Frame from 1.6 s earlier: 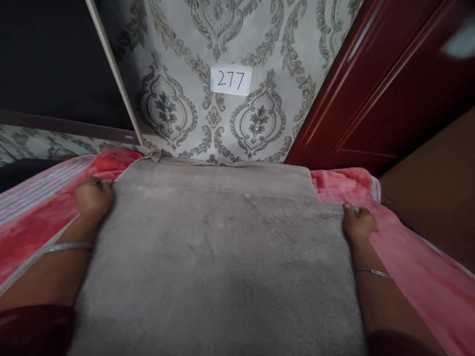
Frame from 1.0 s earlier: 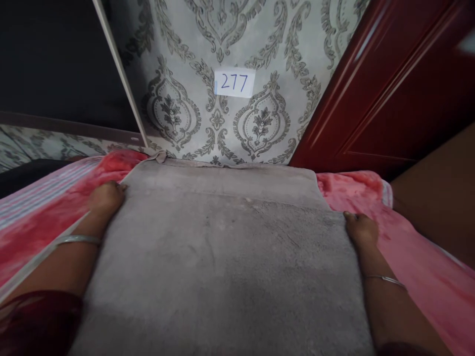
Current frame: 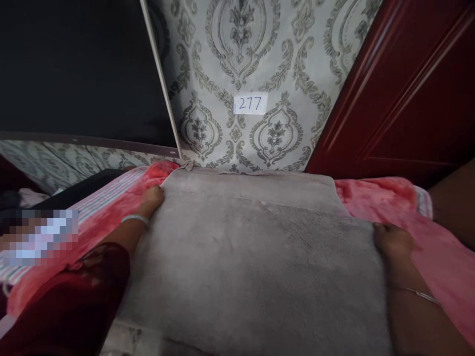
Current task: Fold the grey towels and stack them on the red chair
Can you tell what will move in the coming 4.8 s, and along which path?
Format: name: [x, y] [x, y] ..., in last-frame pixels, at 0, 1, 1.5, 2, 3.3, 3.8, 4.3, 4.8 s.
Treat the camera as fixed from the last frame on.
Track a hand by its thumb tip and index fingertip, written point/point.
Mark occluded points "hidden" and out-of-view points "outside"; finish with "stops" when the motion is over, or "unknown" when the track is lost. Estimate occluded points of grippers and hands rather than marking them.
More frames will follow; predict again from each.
left hand: [161, 190]/[160, 191] [231, 213]/[231, 200] [181, 200]/[179, 191] unknown
right hand: [376, 222]/[373, 224] [294, 222]/[295, 210] [364, 235]/[367, 225] [337, 248]/[338, 235] [282, 272]/[285, 248] [282, 273]/[284, 250] [284, 276]/[285, 249] [285, 279]/[285, 250]

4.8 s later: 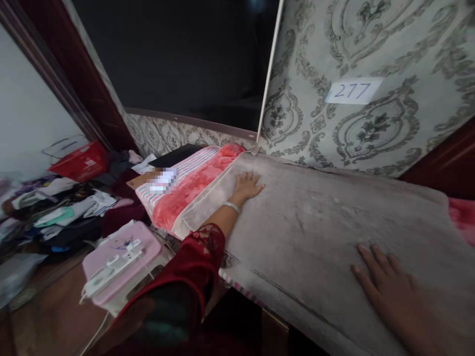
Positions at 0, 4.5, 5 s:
right hand: [354, 269]/[355, 246] outside outside

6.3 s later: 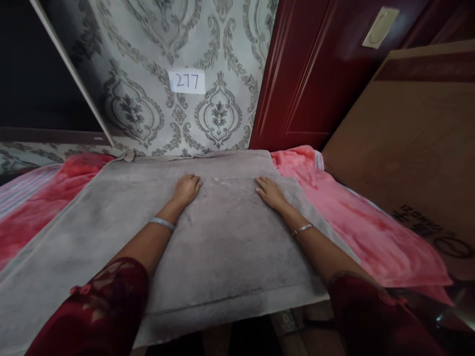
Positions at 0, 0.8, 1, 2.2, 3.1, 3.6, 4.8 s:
grey towel: [204, 237] [197, 232] [196, 232] [190, 232] [217, 231] [220, 223] [221, 224]
left hand: [201, 182]/[201, 181] [204, 178]/[199, 179] [202, 179]/[199, 178] [201, 177]/[198, 178] [155, 190]/[158, 188] [154, 191]/[161, 188] [138, 187]/[142, 189]
right hand: [257, 188]/[254, 179] [247, 176]/[248, 178] [248, 175]/[247, 177] [262, 175]/[263, 176] [245, 188]/[244, 183] [191, 184]/[195, 182] [196, 184]/[199, 184]

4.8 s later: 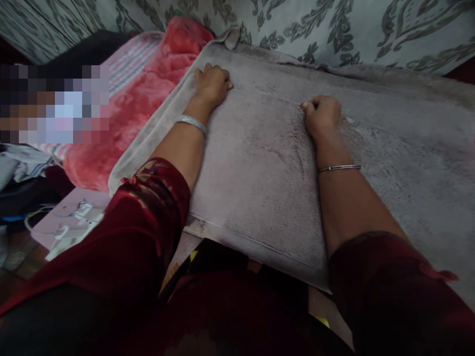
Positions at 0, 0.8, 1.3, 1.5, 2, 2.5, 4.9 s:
grey towel: [304, 173] [305, 173] [302, 174] [300, 175] [291, 182] [302, 196] [322, 199]
left hand: [232, 83]/[233, 87] [205, 74]/[198, 77] unknown
right hand: [304, 106]/[305, 109] [308, 106]/[305, 109] [308, 107]/[306, 110] [306, 107]/[303, 108] [303, 121]/[301, 108] [354, 224]/[352, 196] outside

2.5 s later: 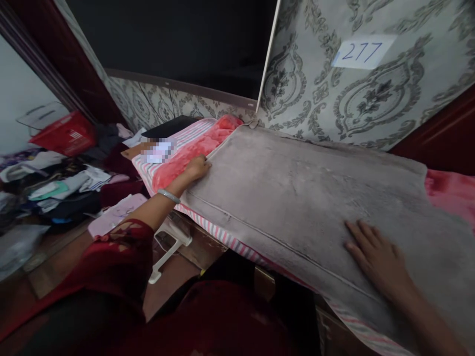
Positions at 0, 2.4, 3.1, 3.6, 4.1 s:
grey towel: [301, 213] [309, 207] stops
left hand: [210, 164]/[208, 162] [226, 148]/[221, 141] [251, 163]/[248, 155] [306, 174]/[305, 164] [255, 149]/[254, 144]
right hand: [345, 240]/[343, 221] outside [410, 233]/[418, 224] [341, 182]/[343, 174] [422, 213]/[427, 209]

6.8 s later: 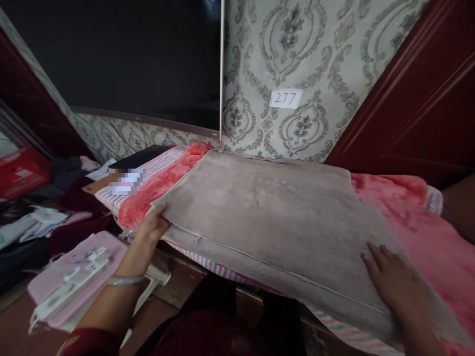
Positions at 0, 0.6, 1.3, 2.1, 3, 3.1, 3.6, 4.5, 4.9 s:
grey towel: [267, 227] [283, 230] [291, 231] stops
left hand: [168, 206]/[168, 200] [222, 180]/[216, 188] [268, 233]/[281, 224] [284, 246]/[295, 239] [288, 252]/[298, 244] [288, 252]/[298, 244] [291, 267]/[300, 259] [240, 215]/[236, 198] [238, 212]/[235, 198]
right hand: [365, 256]/[367, 244] [363, 253]/[365, 243] [355, 241]/[355, 231] [292, 197]/[289, 184] [295, 203]/[294, 192] [295, 203]/[294, 191] [294, 207]/[298, 195] [292, 223]/[295, 209] [292, 222]/[294, 209]

